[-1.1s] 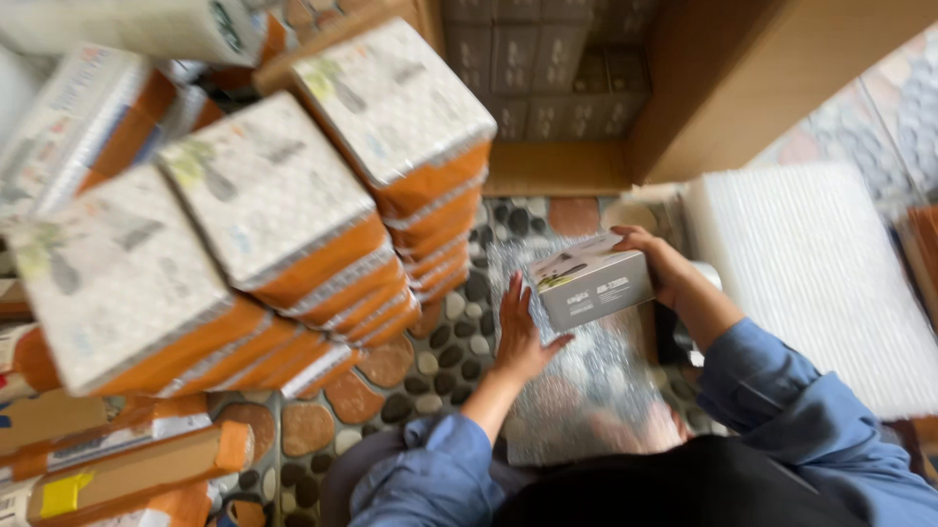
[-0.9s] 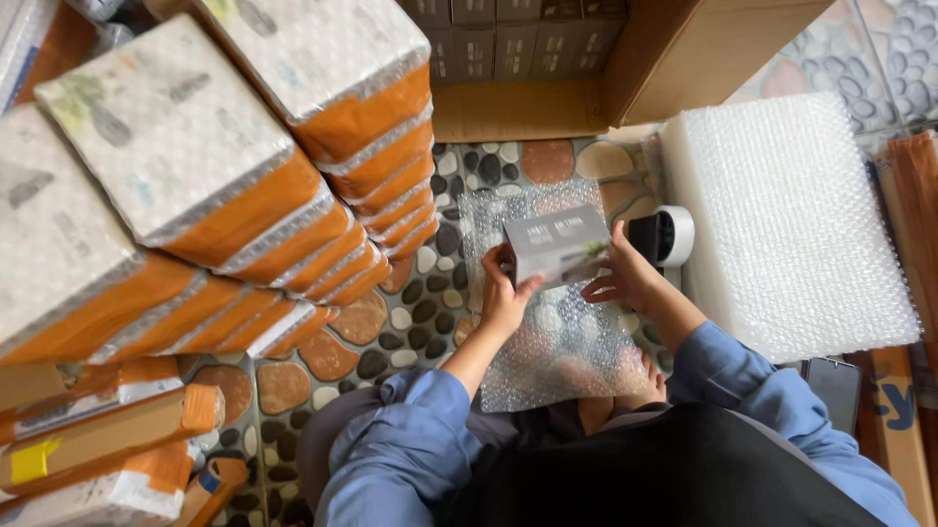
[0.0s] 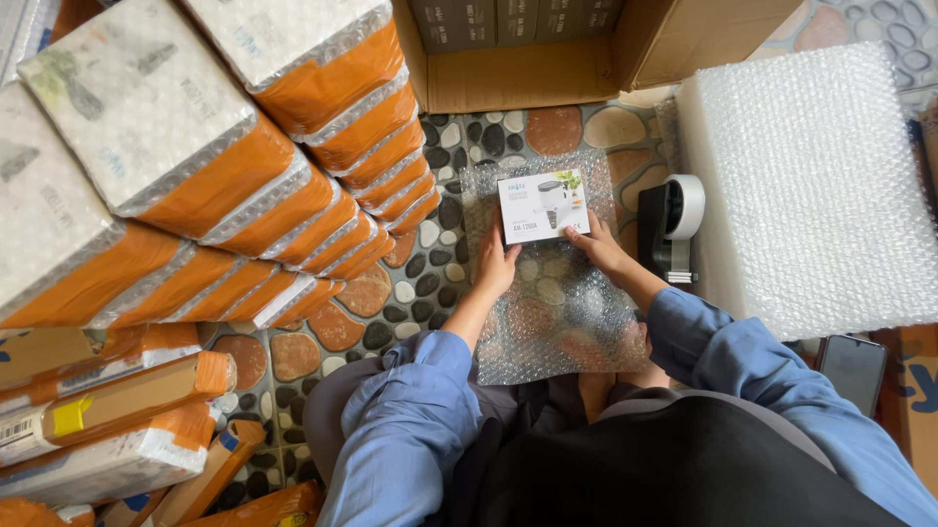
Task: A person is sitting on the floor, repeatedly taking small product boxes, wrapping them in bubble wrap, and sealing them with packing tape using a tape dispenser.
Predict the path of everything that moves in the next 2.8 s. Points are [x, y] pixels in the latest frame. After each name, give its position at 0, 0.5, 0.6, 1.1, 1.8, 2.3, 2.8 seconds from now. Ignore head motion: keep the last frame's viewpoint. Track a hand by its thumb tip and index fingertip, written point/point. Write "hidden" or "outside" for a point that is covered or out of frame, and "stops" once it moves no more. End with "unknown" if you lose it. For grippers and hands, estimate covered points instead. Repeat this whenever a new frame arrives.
small white and gray product box: [544, 206] [545, 212] [545, 212] [545, 212] [545, 212] [549, 294] [551, 293]
clear bubble wrap sheet: [551, 272] [551, 272] [551, 272] [561, 301] [568, 289] [572, 277] [578, 276]
left hand: [519, 254]/[495, 214] [522, 308]/[487, 247] [543, 373]/[531, 288] [562, 380]/[565, 381] [528, 260]/[535, 257] [533, 257]/[537, 260] [541, 250]/[539, 252]
right hand: [565, 231]/[580, 214] [567, 288]/[591, 261] [545, 401]/[546, 340] [586, 381]/[589, 372] [549, 259]/[551, 253] [529, 282]/[538, 273] [523, 284]/[543, 269]

